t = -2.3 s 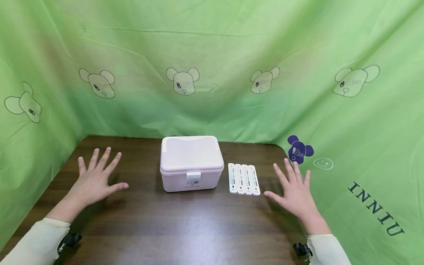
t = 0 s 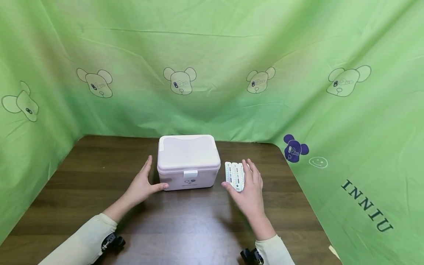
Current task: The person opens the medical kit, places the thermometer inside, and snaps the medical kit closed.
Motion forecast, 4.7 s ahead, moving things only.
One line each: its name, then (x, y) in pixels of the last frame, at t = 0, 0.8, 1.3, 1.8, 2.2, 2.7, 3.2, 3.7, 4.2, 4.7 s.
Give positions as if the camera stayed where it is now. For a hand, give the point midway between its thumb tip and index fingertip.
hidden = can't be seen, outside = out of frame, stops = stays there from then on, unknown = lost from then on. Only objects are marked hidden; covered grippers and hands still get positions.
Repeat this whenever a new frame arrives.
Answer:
left hand: (170, 169) (175, 167) stops
right hand: (245, 171) (226, 173) (213, 177) (204, 177) stops

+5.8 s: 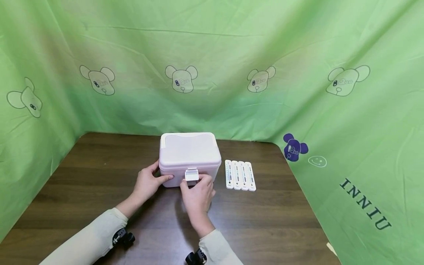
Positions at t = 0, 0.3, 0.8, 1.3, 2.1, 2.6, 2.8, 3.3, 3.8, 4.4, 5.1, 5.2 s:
left hand: (179, 166) (180, 166) (178, 167) (175, 166) (175, 160) (173, 162) (173, 159) (172, 145) (172, 128) (173, 120) (175, 130) (175, 132)
right hand: (203, 179) (202, 179) (208, 179) (229, 172) (227, 162) (227, 164) (228, 163) (231, 149) (234, 132) (232, 125) (226, 132) (225, 134)

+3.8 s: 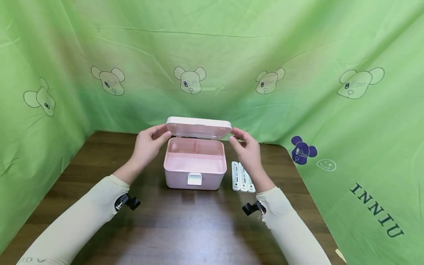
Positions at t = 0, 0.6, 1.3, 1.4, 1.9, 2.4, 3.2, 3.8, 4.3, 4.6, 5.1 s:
left hand: (180, 129) (182, 121) (183, 131) (183, 132) (183, 134) (182, 139) (183, 142) (182, 144) (180, 158) (181, 168) (182, 169)
right hand: (242, 133) (240, 127) (234, 134) (233, 135) (233, 138) (232, 141) (233, 145) (233, 147) (237, 159) (241, 170) (263, 182)

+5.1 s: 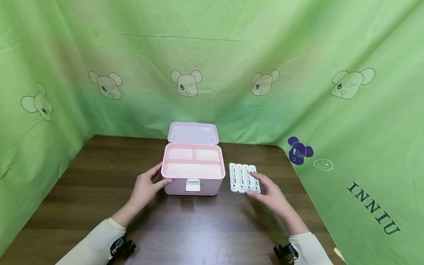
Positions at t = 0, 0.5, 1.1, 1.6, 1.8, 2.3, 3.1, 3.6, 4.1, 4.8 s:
thermometer in white case: (254, 180) (254, 180) (254, 179) (256, 177) (259, 177) (264, 170) (254, 159) (239, 163) (226, 165) (216, 169)
right hand: (260, 182) (270, 182) (266, 187) (270, 189) (275, 189) (283, 182) (276, 170) (265, 170) (253, 167) (241, 167)

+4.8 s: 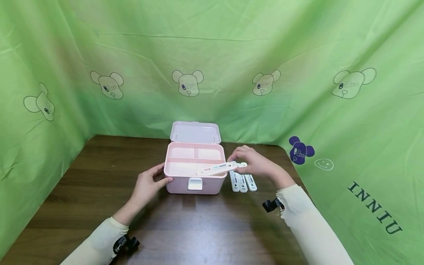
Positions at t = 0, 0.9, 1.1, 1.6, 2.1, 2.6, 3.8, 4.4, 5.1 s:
thermometer in white case: (218, 169) (204, 168) (201, 169) (193, 170) (188, 170) stops
right hand: (242, 167) (229, 166) (226, 166) (219, 170) (214, 170) (214, 172) (220, 168) (244, 172) (266, 184)

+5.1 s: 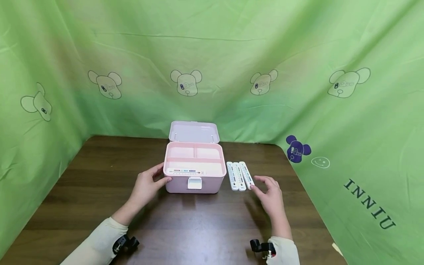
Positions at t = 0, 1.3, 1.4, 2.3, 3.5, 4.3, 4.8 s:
thermometer in white case: (246, 175) (246, 175) (246, 175) (252, 174) (230, 167) (223, 164) (217, 164)
right hand: (264, 182) (263, 185) (263, 185) (270, 183) (256, 171) (249, 162) (241, 161)

